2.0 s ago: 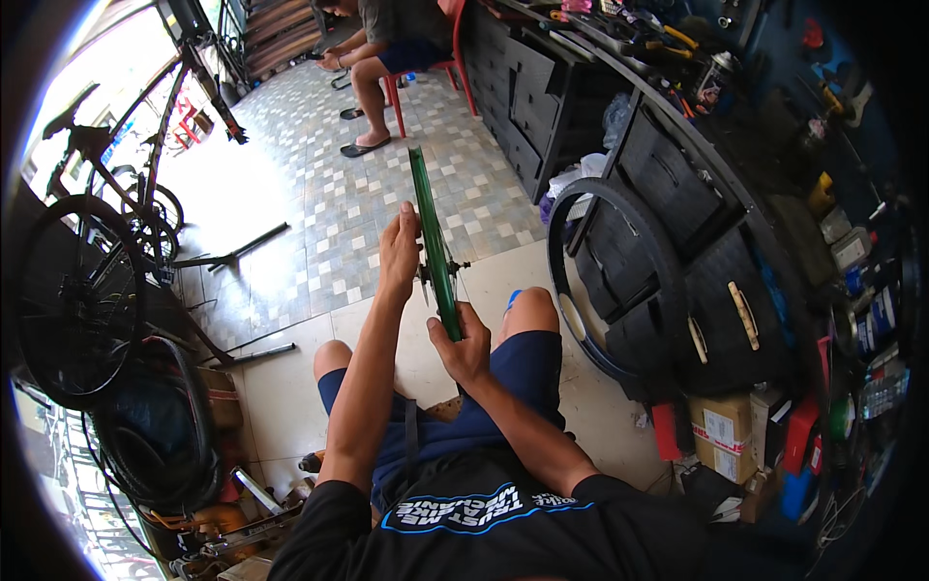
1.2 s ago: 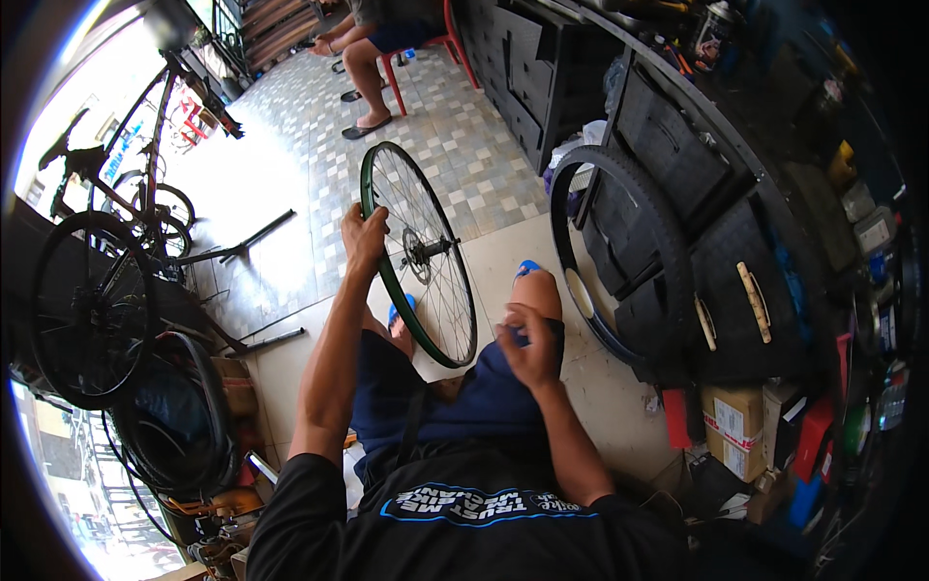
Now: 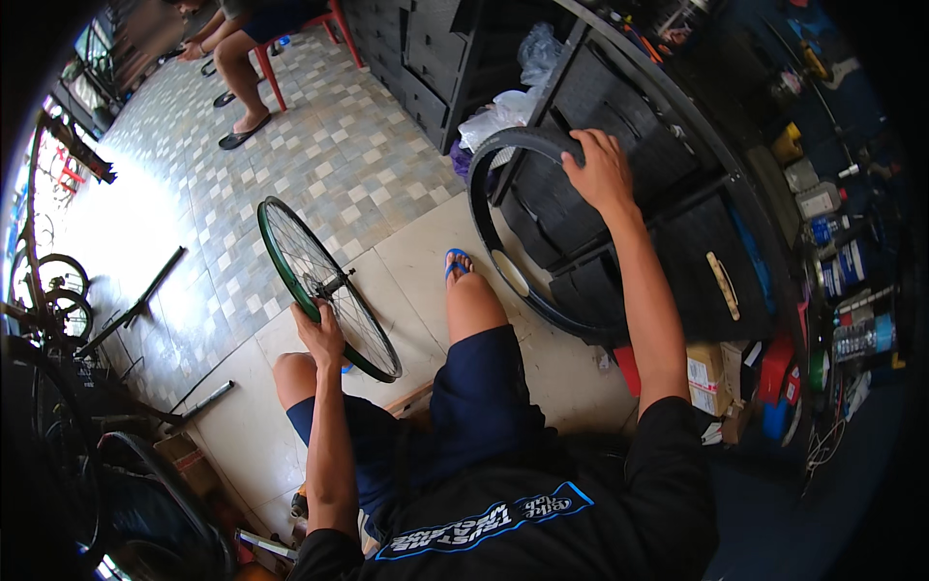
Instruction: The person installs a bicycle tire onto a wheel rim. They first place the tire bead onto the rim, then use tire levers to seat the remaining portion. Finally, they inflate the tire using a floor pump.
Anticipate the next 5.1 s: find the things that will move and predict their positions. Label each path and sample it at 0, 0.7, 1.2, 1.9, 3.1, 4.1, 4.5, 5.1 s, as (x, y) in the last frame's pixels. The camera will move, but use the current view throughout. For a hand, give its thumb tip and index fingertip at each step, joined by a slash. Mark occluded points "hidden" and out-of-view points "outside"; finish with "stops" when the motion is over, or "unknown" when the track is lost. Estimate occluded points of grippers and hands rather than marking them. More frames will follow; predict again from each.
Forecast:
spoked bicycle wheel with green rim tape: (330, 288) (321, 276) (323, 278) (309, 281) (318, 308) (334, 300) (331, 288) (330, 286)
black knobby bicycle tire: (555, 235) (547, 238) (538, 237) (432, 183) (367, 225) (382, 233) stops
left hand: (318, 301)/(314, 303) (317, 300)/(312, 303) (328, 304)/(320, 303) (321, 301)/(312, 299) (340, 326)/(327, 330) (331, 276)/(323, 272) (330, 258)/(325, 258) (327, 284)/(324, 251)
right hand: (569, 154)/(576, 130) (516, 147)/(524, 124) (501, 148)/(516, 130) (383, 126)/(390, 99) (384, 253)/(406, 206) (393, 224)/(422, 178) (373, 213)/(402, 173) (370, 197)/(400, 157)

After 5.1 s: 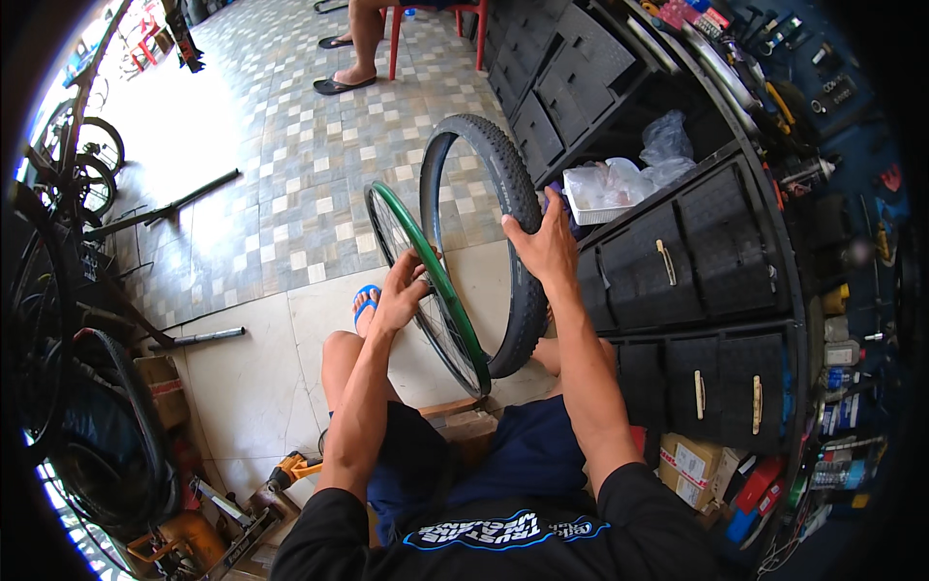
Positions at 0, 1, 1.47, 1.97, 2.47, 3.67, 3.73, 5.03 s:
spoked bicycle wheel with green rim tape: (427, 289) (420, 284) (442, 272) (452, 262) (455, 260) (458, 262) (459, 262) (467, 262)
black knobby bicycle tire: (483, 245) (466, 254) (477, 258) (481, 255) (480, 252) (470, 256) (471, 257) (481, 255)
left hand: (424, 285)/(433, 251) (436, 282)/(404, 237) (458, 278)/(431, 218) (470, 273)/(448, 213) (472, 271)/(451, 214) (489, 262)/(461, 208) (491, 262)/(462, 207) (496, 253)/(467, 201)
right hand: (510, 221)/(548, 194) (486, 258)/(517, 217) (501, 262)/(532, 222) (507, 261)/(537, 222) (503, 257)/(533, 220) (489, 256)/(523, 220) (490, 258)/(524, 221) (506, 251)/(538, 219)

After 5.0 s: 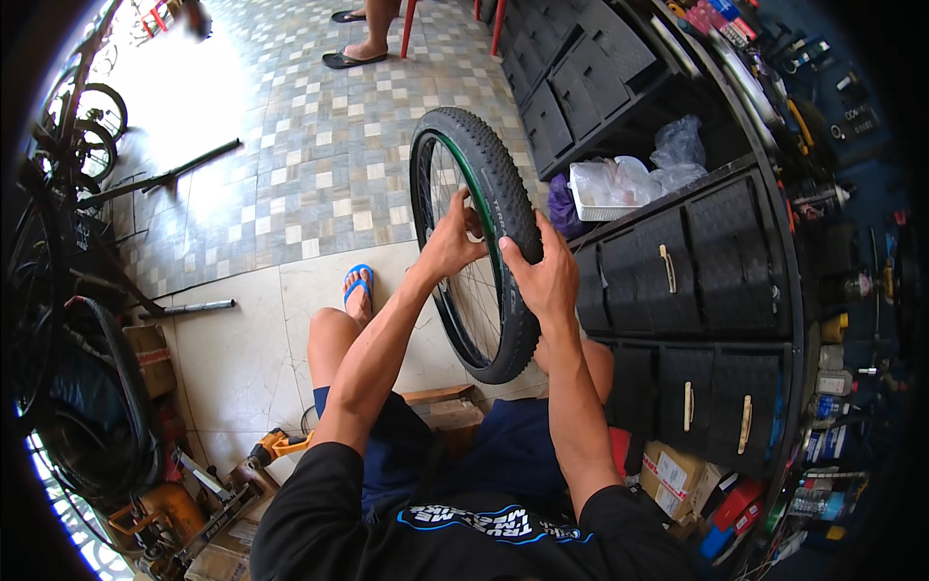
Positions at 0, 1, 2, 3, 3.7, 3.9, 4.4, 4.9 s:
spoked bicycle wheel with green rim tape: (463, 250) (461, 250) (479, 231) (490, 256) (502, 240) (507, 239) (490, 233) (506, 220)
black knobby bicycle tire: (478, 244) (475, 244) (491, 206) (517, 217) (541, 194) (550, 194) (539, 185) (569, 166)
left hand: (493, 243)/(468, 186) (489, 228)/(473, 200) (505, 156)/(509, 183) (491, 100)/(510, 138) outside/(502, 57) outside/(517, 51) outside outside
right hand: (505, 243)/(541, 211) (504, 243)/(536, 205) (600, 305)/(621, 270) (635, 298)/(634, 276) (614, 313)/(631, 281) (621, 317)/(625, 292) (600, 334)/(624, 289) (604, 330)/(609, 309)

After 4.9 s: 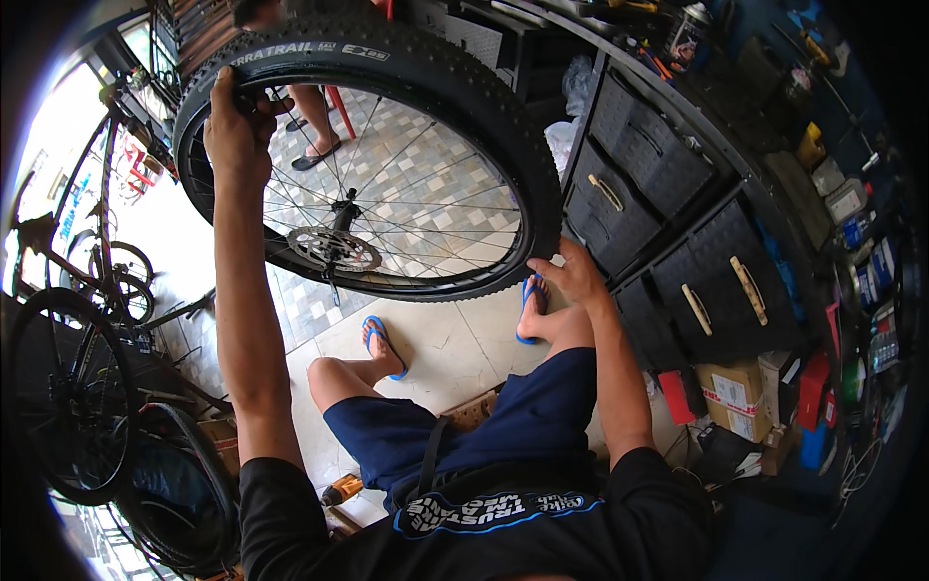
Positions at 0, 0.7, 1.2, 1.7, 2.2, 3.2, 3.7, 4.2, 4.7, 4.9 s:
spoked bicycle wheel with green rim tape: (348, 208) (347, 186) (337, 183) (333, 168) (336, 157) (332, 145) (345, 148) (345, 181) (353, 231) (366, 242)
black knobby bicycle tire: (369, 160) (370, 141) (362, 137) (359, 125) (363, 119) (361, 110) (370, 115) (356, 136) (349, 201) (359, 219)
left hand: (225, 74)/(252, 88) (219, 34)/(246, 43) (215, 24)/(233, 39) (208, 18)/(227, 30) outside/(242, 10) outside outside (195, 53)/(216, 63) (196, 246)/(221, 221) (230, 291)/(254, 265)
right hand: (532, 263)/(532, 245) (514, 265)/(522, 247) (505, 270)/(511, 245) (503, 257)/(505, 247) (488, 258)/(494, 251) (483, 253)/(483, 246) (496, 252)/(499, 234) (513, 201)/(496, 193) (488, 155)/(450, 169) (486, 148)/(438, 165)

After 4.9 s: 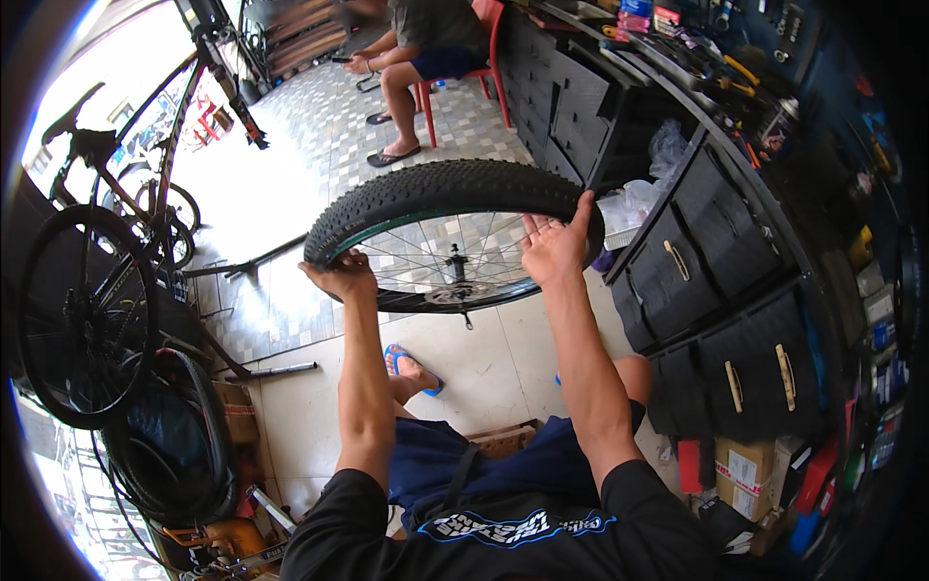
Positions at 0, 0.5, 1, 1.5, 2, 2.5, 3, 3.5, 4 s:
spoked bicycle wheel with green rim tape: (456, 257) (492, 279) (508, 274) (513, 280) (518, 283) (519, 272) (512, 286) (502, 287) (500, 287)
black knobby bicycle tire: (454, 234) (486, 265) (501, 259) (495, 276) (505, 282) (508, 274) (502, 286) (487, 287) (486, 286)
left hand: (297, 268)/(330, 249) (371, 334)/(407, 328) (410, 263)/(422, 278) (502, 166)/(487, 193) (507, 198)/(503, 216) (491, 211)/(490, 222) (488, 230)/(485, 240) (482, 250)/(478, 255) (482, 260)/(477, 261)
right hand: (592, 197)/(538, 200) (558, 197)/(527, 196) (536, 203)/(517, 215) (476, 264)/(473, 284) (473, 322)/(476, 320) (657, 266)/(668, 255) (864, 347)/(868, 365) (861, 358)/(870, 364) (586, 256)/(578, 252)

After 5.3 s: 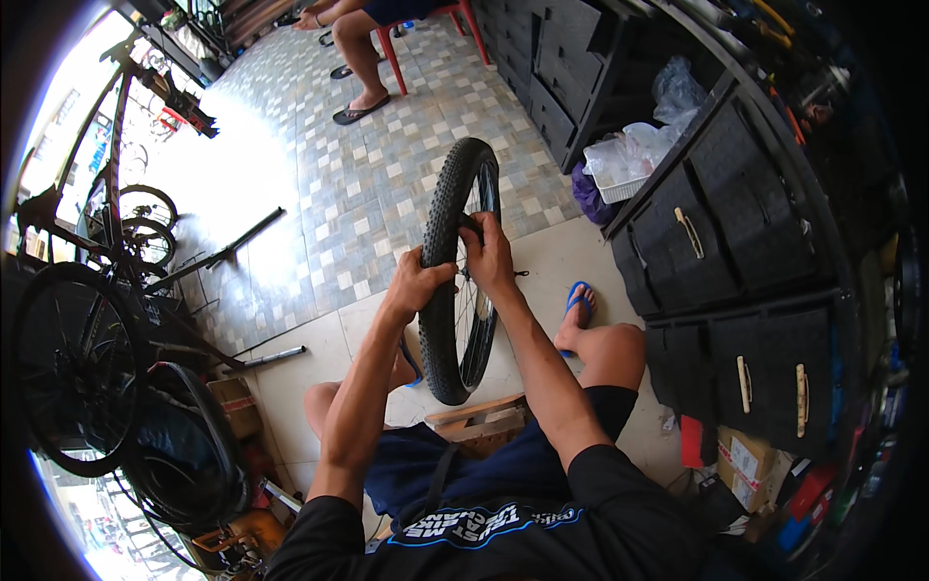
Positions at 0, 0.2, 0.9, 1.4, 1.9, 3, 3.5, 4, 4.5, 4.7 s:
spoked bicycle wheel with green rim tape: (472, 279) (481, 281) (476, 285) (466, 271) (456, 296) (464, 290) (483, 297) (484, 296) (478, 290) (469, 285)
black knobby bicycle tire: (457, 272) (466, 277) (463, 283) (452, 269) (441, 291) (450, 283) (469, 292) (472, 292) (464, 280) (463, 273)
black tire lever: (469, 222) (495, 198) (483, 182) (469, 212) (441, 265) (449, 230) (510, 190) (521, 208) (496, 218) (488, 235)
left hand: (455, 269)/(446, 267) (462, 289)/(455, 284) (454, 311)/(445, 303) (442, 352)/(432, 323) (431, 286)/(428, 275) (437, 265)/(434, 272) (459, 306)/(455, 306) (460, 314)/(454, 314) (445, 294)/(444, 265) (426, 283)/(427, 241)
right hand: (462, 227)/(470, 219) (485, 202)/(491, 200) (472, 182)/(474, 181) (457, 217)/(461, 214) (429, 269)/(437, 257) (445, 223)/(457, 218) (513, 172)/(512, 179) (516, 184)/(521, 187) (496, 240)/(478, 196) (489, 253)/(469, 210)

